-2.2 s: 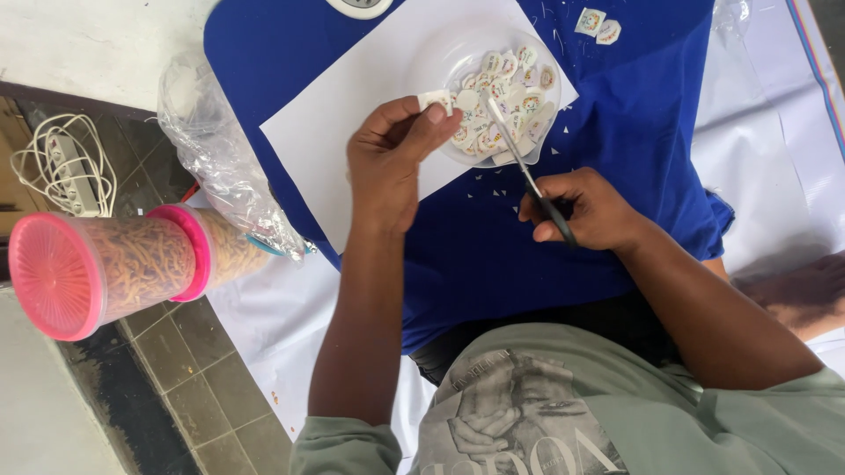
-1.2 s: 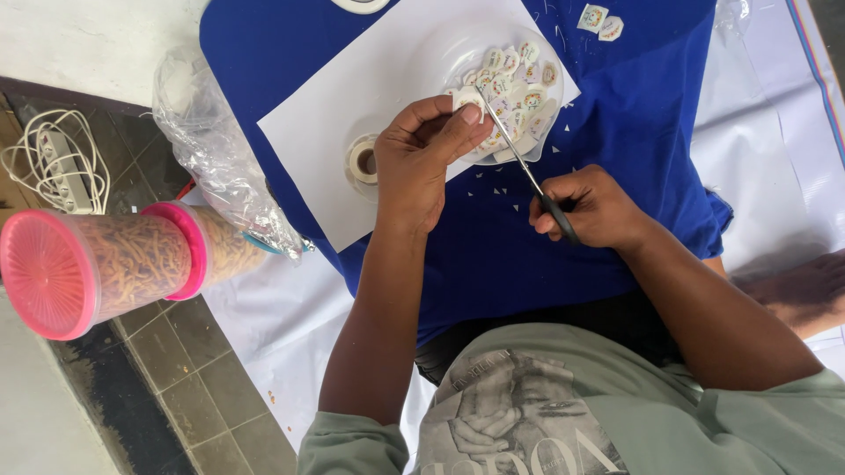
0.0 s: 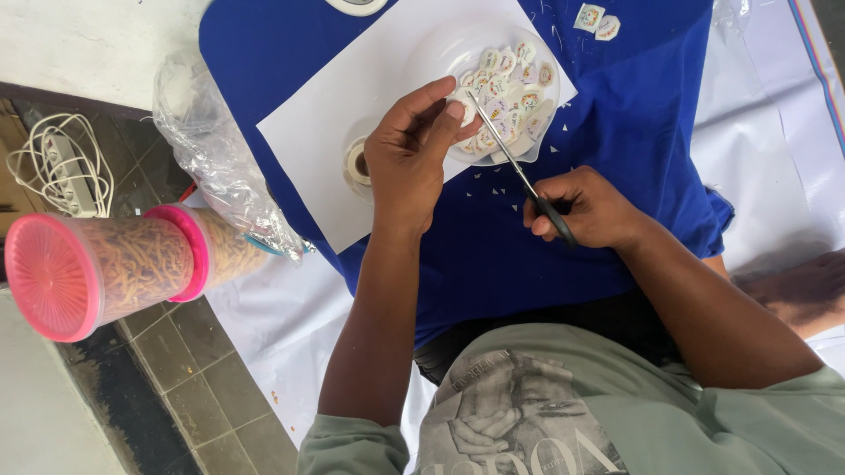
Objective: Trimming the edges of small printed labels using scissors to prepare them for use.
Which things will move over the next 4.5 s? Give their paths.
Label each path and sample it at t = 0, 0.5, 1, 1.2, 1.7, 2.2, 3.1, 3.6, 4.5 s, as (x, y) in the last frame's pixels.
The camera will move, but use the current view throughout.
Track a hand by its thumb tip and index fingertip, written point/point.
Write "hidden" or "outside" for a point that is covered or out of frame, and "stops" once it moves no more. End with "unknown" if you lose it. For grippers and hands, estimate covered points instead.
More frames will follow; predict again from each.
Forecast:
black-handled scissors: (526, 182) (525, 181) (524, 178) (522, 176) (519, 182) (520, 182) (520, 182) (519, 185) (542, 162)
left hand: (458, 114)/(450, 84) (460, 113)/(452, 87) (458, 112)/(447, 98) (452, 113)/(448, 91) (448, 123)/(424, 73) (451, 123)/(424, 71) (435, 113)/(405, 65) (443, 121)/(418, 64) (434, 102)/(423, 64)
right hand: (528, 235)/(533, 229) (528, 233)/(536, 230) (524, 222)/(531, 224) (524, 220)/(528, 221) (522, 231)/(530, 232) (523, 226)/(532, 227) (522, 232)/(531, 230) (523, 231)/(531, 230) (536, 205)/(537, 207)

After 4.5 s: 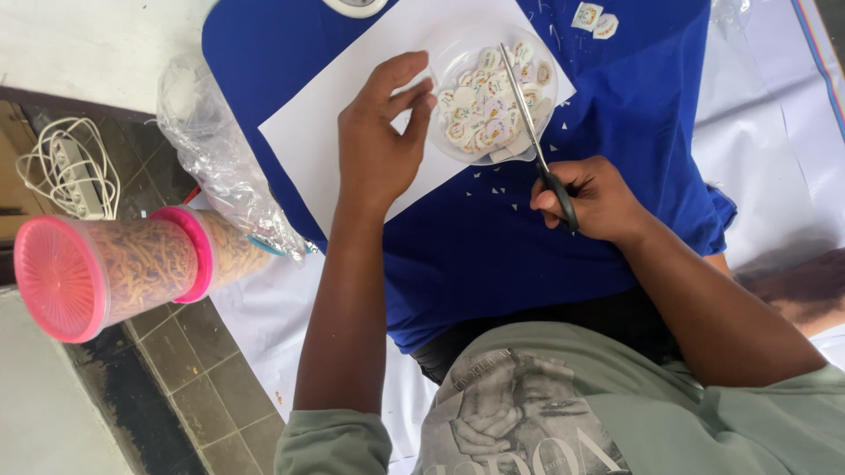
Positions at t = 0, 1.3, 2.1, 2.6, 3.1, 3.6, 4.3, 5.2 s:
black-handled scissors: (541, 161) (546, 158) (522, 175) stops
small white printed label: hidden hidden (432, 91) (394, 102) (392, 120) (400, 118) (398, 118) hidden
small white printed label: hidden hidden (457, 97) (417, 108) hidden hidden hidden hidden
left hand: (431, 102)/(420, 63) (420, 140)/(416, 131) (442, 108)/(433, 88) (407, 116)/(363, 70) (384, 124)/(389, 110) (388, 123)/(403, 106) (385, 123)/(400, 111) (379, 126)/(380, 114)
right hand: (536, 204)/(537, 206) (541, 192)/(537, 202) (526, 227)/(524, 217) (525, 212)/(526, 214) stops

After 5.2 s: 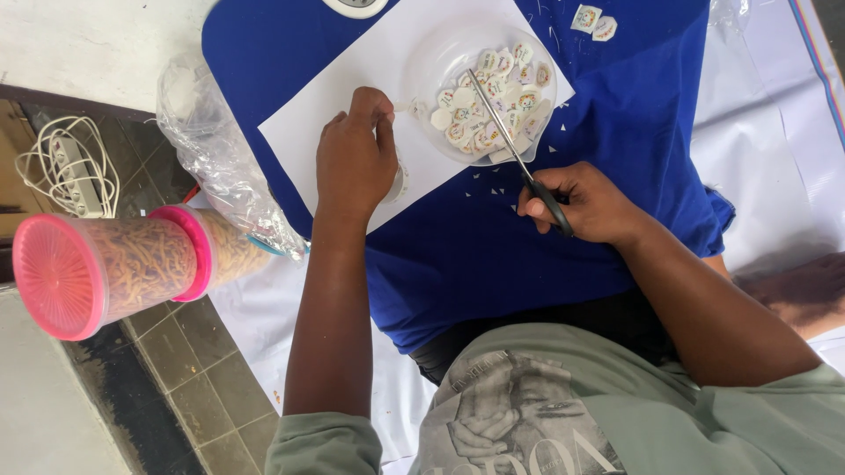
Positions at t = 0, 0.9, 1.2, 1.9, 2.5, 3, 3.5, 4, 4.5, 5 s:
small white printed label: hidden (445, 96) (459, 99) (460, 102) (462, 102) (464, 104) (464, 98) (464, 97) (455, 104) (464, 101)
left hand: (380, 126)/(381, 114) (438, 115)/(435, 87) (453, 119)/(448, 93) (454, 117)/(451, 91) (452, 117)/(449, 101) (466, 120)/(456, 100) (466, 110)/(463, 112) (466, 107)/(462, 109) (453, 112)/(442, 102) (451, 111)/(449, 101)
right hand: (523, 209)/(525, 214) (531, 225)/(525, 218) (530, 229)/(530, 224) (527, 225)/(533, 226) (526, 220)/(531, 223) (533, 223)/(530, 216) (529, 225)/(538, 226) (527, 222)/(542, 229) (531, 218)/(531, 218) (529, 232)/(527, 222)

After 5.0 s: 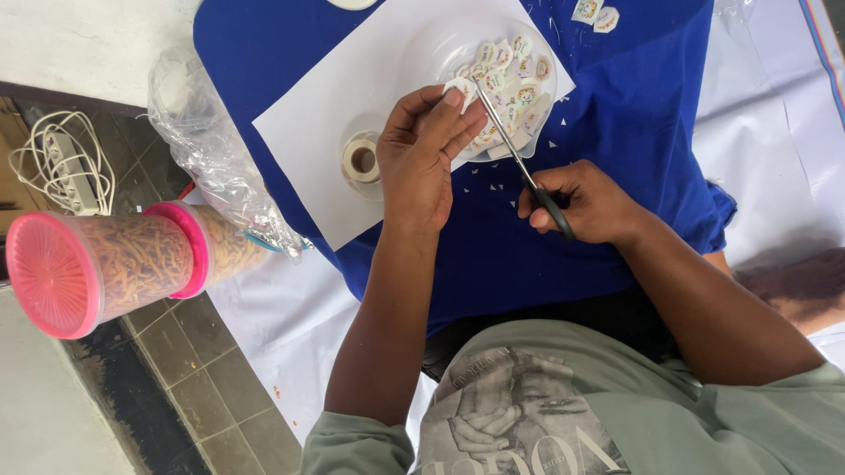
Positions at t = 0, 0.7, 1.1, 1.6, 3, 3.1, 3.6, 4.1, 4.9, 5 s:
black-handled scissors: (526, 173) (526, 168) (529, 172) (526, 172) (550, 146) (556, 140) (561, 145) (540, 155) (521, 179) (521, 179)
small white printed label: hidden hidden hidden hidden (355, 146) (355, 146) (371, 126) (379, 115) (445, 113) (447, 113)
left hand: (447, 103)/(446, 93) (456, 103)/(450, 73) (450, 102)/(441, 95) (453, 103)/(447, 95) (514, 425)/(480, 442) (486, 414)/(441, 440) (398, 142)/(386, 132) (379, 115)/(382, 111) (453, 117)/(453, 113) (451, 116)/(453, 113)
right hand: (527, 227)/(525, 217) (524, 214)/(529, 215) (531, 223)/(528, 215) (525, 222)/(528, 217) (541, 190)/(535, 198) (546, 183)/(537, 192) (547, 185)/(540, 193) (531, 194)/(528, 198) (527, 230)/(519, 220) (526, 231)/(520, 222)

